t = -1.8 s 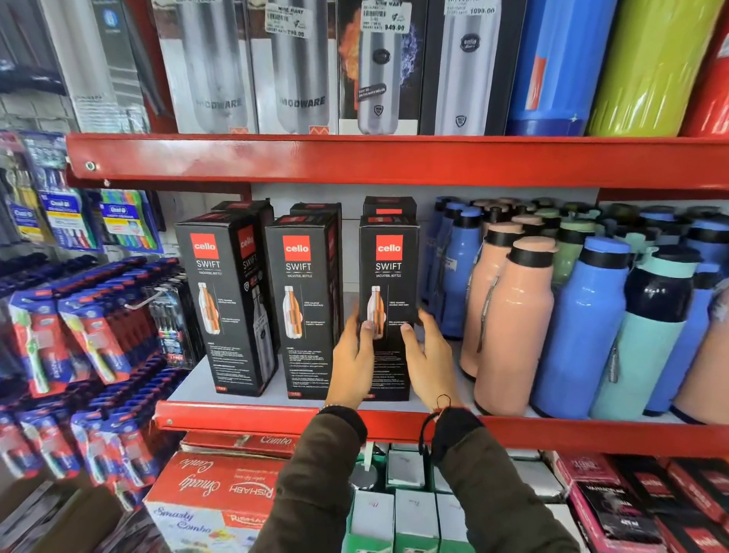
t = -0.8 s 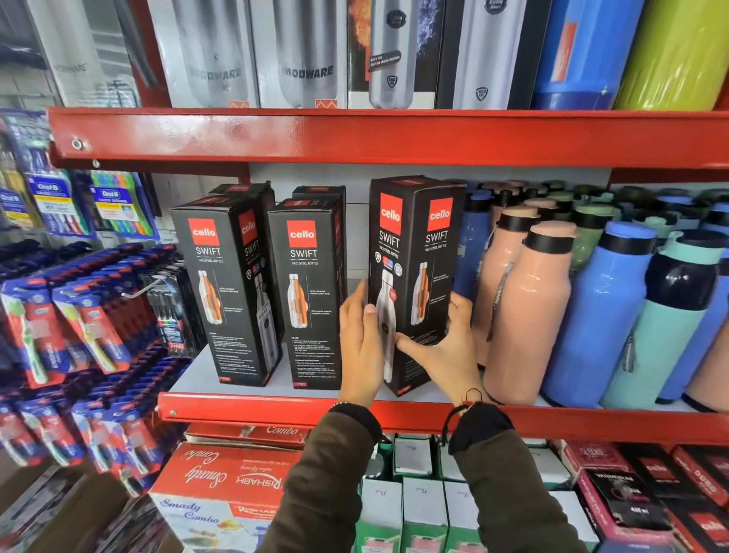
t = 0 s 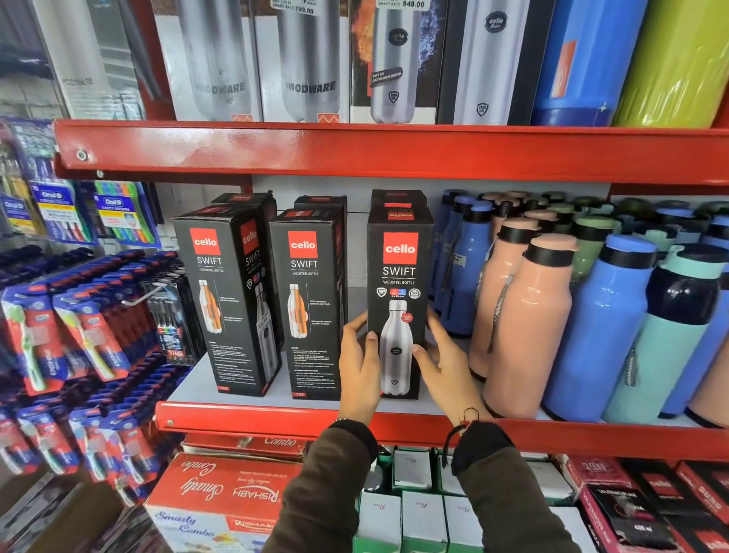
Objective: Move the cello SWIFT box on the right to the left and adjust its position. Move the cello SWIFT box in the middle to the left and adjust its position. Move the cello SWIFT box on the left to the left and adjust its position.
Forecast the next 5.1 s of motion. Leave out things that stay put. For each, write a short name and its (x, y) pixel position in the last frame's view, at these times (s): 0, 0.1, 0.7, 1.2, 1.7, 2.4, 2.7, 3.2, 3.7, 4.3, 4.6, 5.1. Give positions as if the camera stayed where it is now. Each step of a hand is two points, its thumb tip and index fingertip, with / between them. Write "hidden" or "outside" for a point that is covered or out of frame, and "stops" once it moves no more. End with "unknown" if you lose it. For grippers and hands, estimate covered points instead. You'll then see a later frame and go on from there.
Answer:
black cello SWIFT bottle box: (309, 307) (309, 307) (309, 307) (309, 307) (307, 297) (318, 292) (299, 289) (314, 301) stops
black cello SWIFT bottle box: (226, 302) (226, 302) (226, 302) (226, 302) (226, 302) (226, 302) (226, 302) (226, 302) (226, 302) (229, 298) (236, 291) (229, 290)
left hand: (369, 334)/(371, 316) (370, 335)/(371, 317) (370, 344)/(366, 320) (289, 335)/(275, 309) (259, 334)/(281, 318) (270, 332)/(276, 314) (275, 334)/(283, 325) (282, 340)/(285, 327) (268, 340)/(275, 328) (191, 330)/(206, 315) (166, 322)/(201, 309) (166, 320)/(189, 307)
right hand: (414, 349)/(424, 306) (415, 350)/(423, 308) (415, 347)/(424, 337) (348, 350)/(354, 330) (301, 352)/(328, 322) (297, 362)/(339, 314) (318, 353)/(335, 311) (330, 358)/(341, 325) (331, 349)/(332, 335) (236, 350)/(258, 329) (211, 362)/(251, 323) (198, 355)/(255, 315)

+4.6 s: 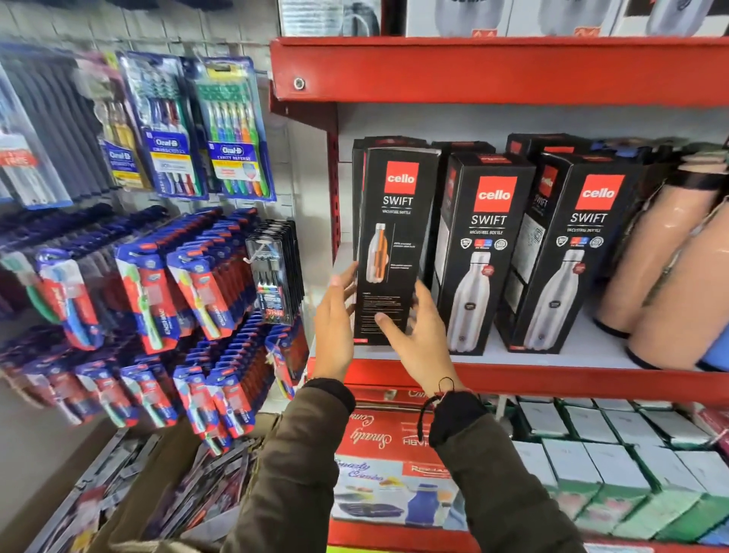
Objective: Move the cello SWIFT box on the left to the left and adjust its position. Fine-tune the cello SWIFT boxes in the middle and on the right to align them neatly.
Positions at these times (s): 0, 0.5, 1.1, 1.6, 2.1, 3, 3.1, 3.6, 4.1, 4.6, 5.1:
black cello SWIFT bottle box: (394, 245) (390, 244) (378, 250) (379, 251) (382, 256) stops
left hand: (335, 277)/(358, 264) (334, 275)/(348, 262) (345, 285)/(353, 274) (350, 289)/(350, 273) (351, 300)/(350, 285) (369, 308)/(365, 287) (401, 305)/(405, 282) (443, 299)/(429, 288) (444, 314)/(430, 303) (451, 330)/(441, 306) (552, 316)/(528, 289)
right hand: (377, 317)/(406, 278) (367, 310)/(411, 270) (383, 311)/(406, 267) (394, 304)/(399, 277) (403, 310)/(403, 296) (477, 312)/(481, 289) (489, 310)/(504, 285) (490, 307)/(488, 295) (496, 323)/(493, 305) (526, 330)/(515, 322) (573, 314)/(576, 300)

